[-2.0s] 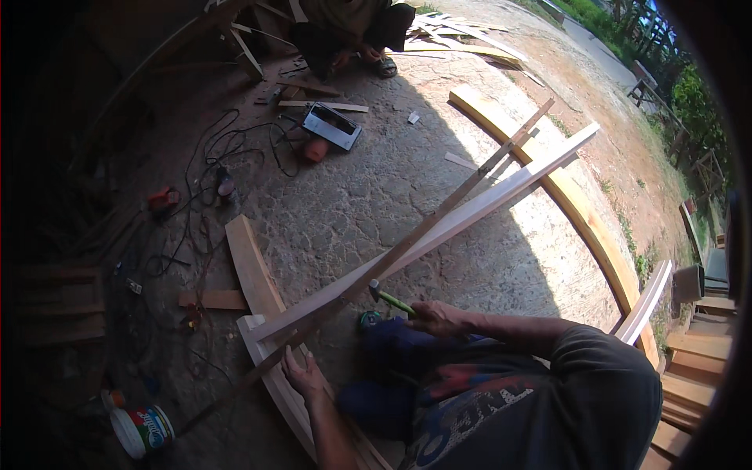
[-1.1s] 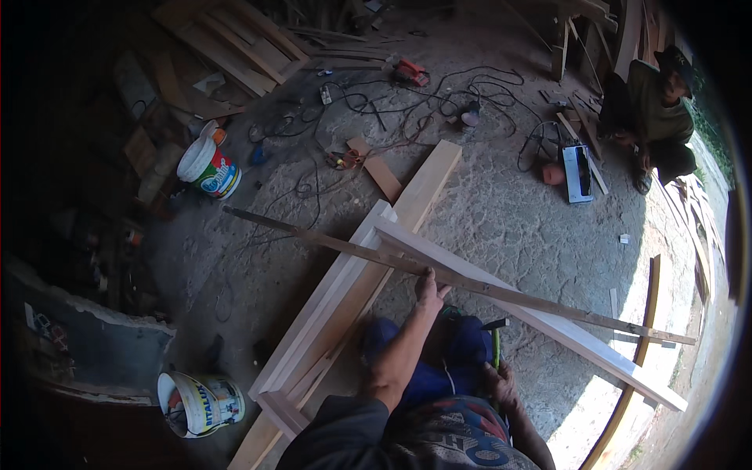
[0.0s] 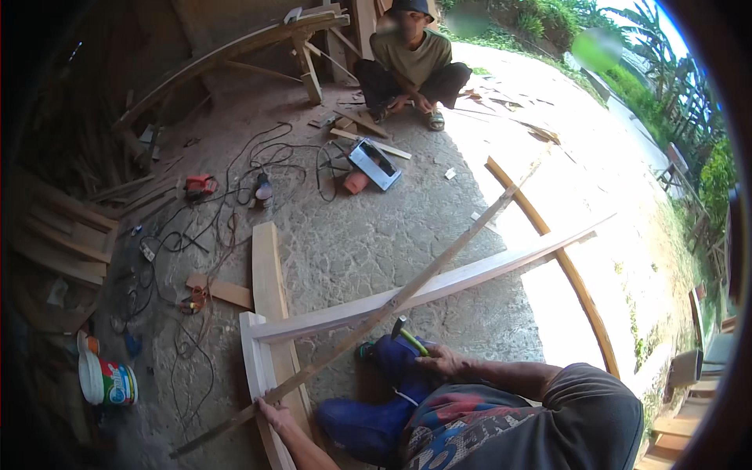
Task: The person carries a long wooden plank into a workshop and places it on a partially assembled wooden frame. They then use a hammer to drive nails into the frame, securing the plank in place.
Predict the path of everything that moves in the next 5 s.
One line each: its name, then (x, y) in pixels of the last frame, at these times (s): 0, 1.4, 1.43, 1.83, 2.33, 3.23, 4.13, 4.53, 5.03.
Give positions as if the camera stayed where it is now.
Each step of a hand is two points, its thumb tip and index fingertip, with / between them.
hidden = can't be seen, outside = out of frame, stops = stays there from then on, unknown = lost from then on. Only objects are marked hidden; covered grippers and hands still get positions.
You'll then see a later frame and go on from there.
long thin wooden strip: (397, 300) (422, 281) (422, 281) (422, 281) (398, 301) (413, 291) (441, 274) (425, 277) (401, 308)
hammer with green handle: (410, 337) (413, 339) (411, 340) (415, 337) (419, 335) (412, 362) (300, 368) (292, 373) (306, 358)
left hand: (252, 398)/(259, 393) (281, 421)/(285, 419) (268, 433)/(268, 432) (249, 443)/(219, 437) (225, 422)/(220, 421) (247, 404)/(252, 411) (256, 412)/(247, 414) (278, 398)/(288, 396) (292, 389)/(300, 388)
right hand: (417, 358)/(415, 358) (418, 363)/(414, 363) (418, 364)/(415, 364) (421, 360)/(422, 363) (427, 353)/(433, 357) (426, 384)/(432, 374) (315, 378)/(317, 372) (316, 383)/(314, 374) (323, 374)/(330, 366)

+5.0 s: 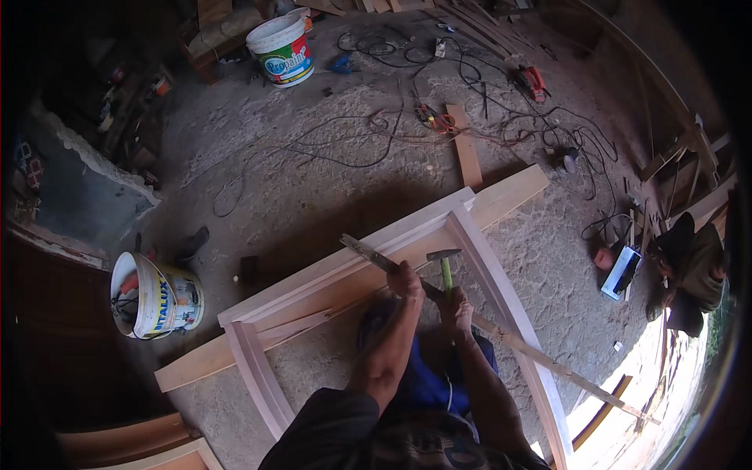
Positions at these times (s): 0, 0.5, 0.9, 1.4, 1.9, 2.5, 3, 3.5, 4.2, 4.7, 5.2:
long thin wooden strip: (496, 333) (498, 334) (498, 332) (498, 329) (498, 329) (502, 332) (500, 330) (494, 326) (491, 328) (513, 338) (516, 343)
hammer with green handle: (447, 271) (444, 261) (399, 254) (396, 253) (390, 248) (432, 248) (407, 251) (387, 252) (413, 249) (530, 343) (554, 337)
left hand: (400, 262)/(402, 269) (408, 256)/(411, 263) (412, 258)/(414, 264) (406, 258)/(408, 266) (408, 258)/(410, 262) (415, 256)/(418, 262) (400, 255)/(402, 261) (406, 256)/(409, 263) (403, 253)/(408, 258) (389, 244)/(390, 248) (394, 240)/(394, 246)
right hand: (437, 295)/(446, 298) (438, 290)/(446, 284) (423, 291)/(416, 264) (425, 288)/(415, 262) (423, 286)/(413, 258) (437, 285)/(434, 256) (417, 284)/(412, 256) (424, 285)/(412, 257) (432, 295)/(431, 266) (509, 366)/(517, 361) (527, 350)/(530, 351)

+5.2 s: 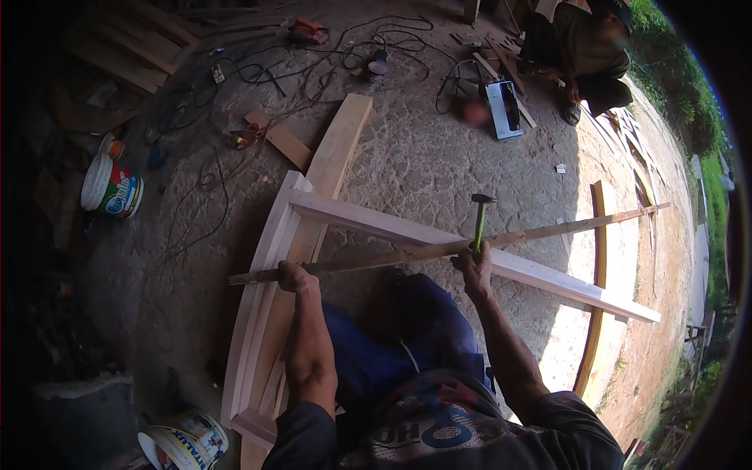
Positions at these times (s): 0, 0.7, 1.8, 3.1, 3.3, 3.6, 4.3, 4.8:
long thin wooden strip: (464, 246) (466, 238) (457, 237) (478, 234) (481, 232) (493, 232) (491, 229) (485, 229)
hammer with green handle: (481, 220) (448, 252) (484, 266) (470, 244) (472, 233) (463, 245) (514, 262) (499, 250)
left hand: (279, 261)/(288, 263) (287, 251)/(292, 254) (286, 252)/(292, 253) (272, 254)/(271, 261) (273, 249)/(267, 262) (370, 260)/(361, 230) (365, 257)/(355, 239) (369, 257)/(358, 242)
right hand: (464, 251)/(469, 249) (458, 286)/(458, 258) (459, 286)/(459, 252) (458, 273)/(461, 267) (458, 258)/(458, 256) (452, 270)/(450, 266) (497, 284)/(495, 280) (490, 276)/(486, 273)

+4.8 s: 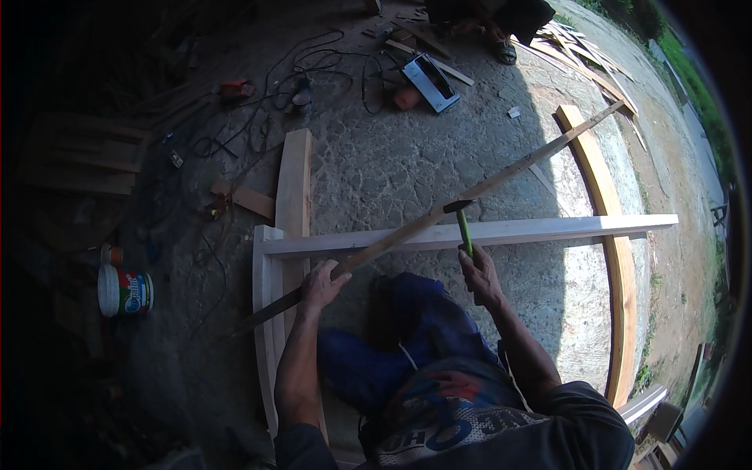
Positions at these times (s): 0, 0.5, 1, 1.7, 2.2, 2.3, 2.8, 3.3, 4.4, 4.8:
hammer with green handle: (463, 224) (456, 220) (442, 211) (461, 165) (432, 188) (435, 211) (425, 188) (425, 156) (442, 209) (448, 211)
left hand: (347, 277)/(334, 267) (391, 259)/(371, 249) (391, 255)/(376, 249) (393, 255)/(378, 249) (394, 252)/(379, 245) stops
right hand: (461, 253)/(460, 251) (465, 252)/(466, 236) (464, 243)/(457, 214) (472, 215)/(463, 182) (469, 220)/(454, 185) (463, 233)/(442, 201) (457, 212)/(438, 178) (464, 202)/(449, 167) (468, 238)/(454, 207) (471, 249)/(456, 219)

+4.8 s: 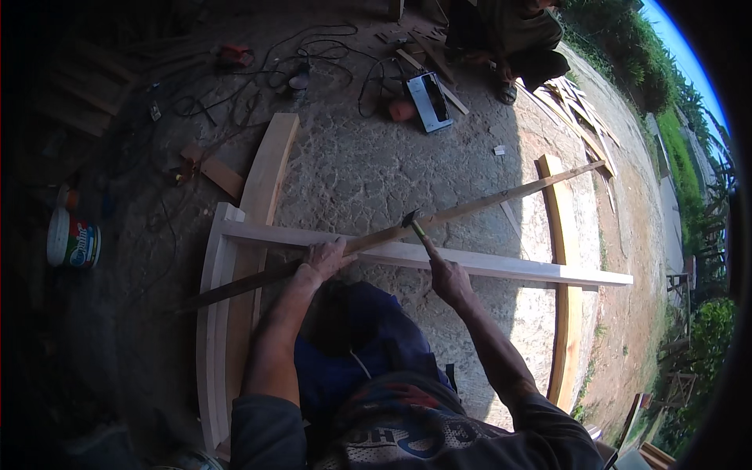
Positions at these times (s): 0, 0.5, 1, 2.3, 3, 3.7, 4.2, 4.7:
long thin wooden strip: (414, 224) (410, 219) (414, 222) (419, 226) (410, 220) (384, 246) (388, 243) (391, 243)
hammer with green handle: (419, 231) (430, 230) (447, 242) (425, 235) (459, 248) (410, 259) (396, 260) (391, 249)
left hand: (355, 261)/(340, 247) (348, 250)/(343, 240) (348, 240)/(335, 255) (353, 264)/(334, 250) (330, 260)/(308, 251) (324, 282)/(307, 263) (334, 281)/(317, 273) (335, 281)/(318, 275)
right hand: (434, 273)/(426, 240) (431, 266)/(442, 239) (442, 275)/(453, 256) (438, 270)/(437, 243) (456, 281)/(463, 261) (421, 294)/(422, 268) (414, 297)/(411, 268) (415, 296)/(408, 263)

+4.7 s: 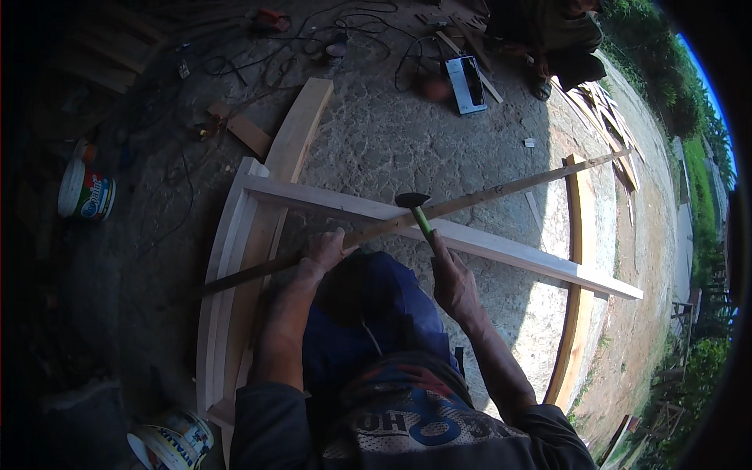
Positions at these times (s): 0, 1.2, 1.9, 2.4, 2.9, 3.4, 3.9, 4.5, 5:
long thin wooden strip: (417, 216) (407, 219) (411, 217) (418, 219) (397, 226) (404, 224) (400, 233) stops
hammer with green handle: (421, 219) (445, 205) (414, 214) (412, 239) (445, 196) (433, 188) (425, 189) (411, 192) (421, 232)
left hand: (356, 248)/(339, 241) (356, 249)/(339, 240) (355, 244)/(338, 236) (360, 245)/(343, 236) (354, 246)/(347, 239) (290, 271)/(281, 264) (248, 293)/(240, 285) (353, 266)/(344, 234) (367, 253)/(356, 245)
right hand: (438, 270)/(437, 234) (444, 257)/(452, 223) (428, 261)/(429, 227) (431, 266)/(431, 236) (454, 219)/(454, 210) (458, 204)/(457, 200) (438, 207)/(441, 208) (426, 211)/(428, 210) (434, 259)/(431, 236)

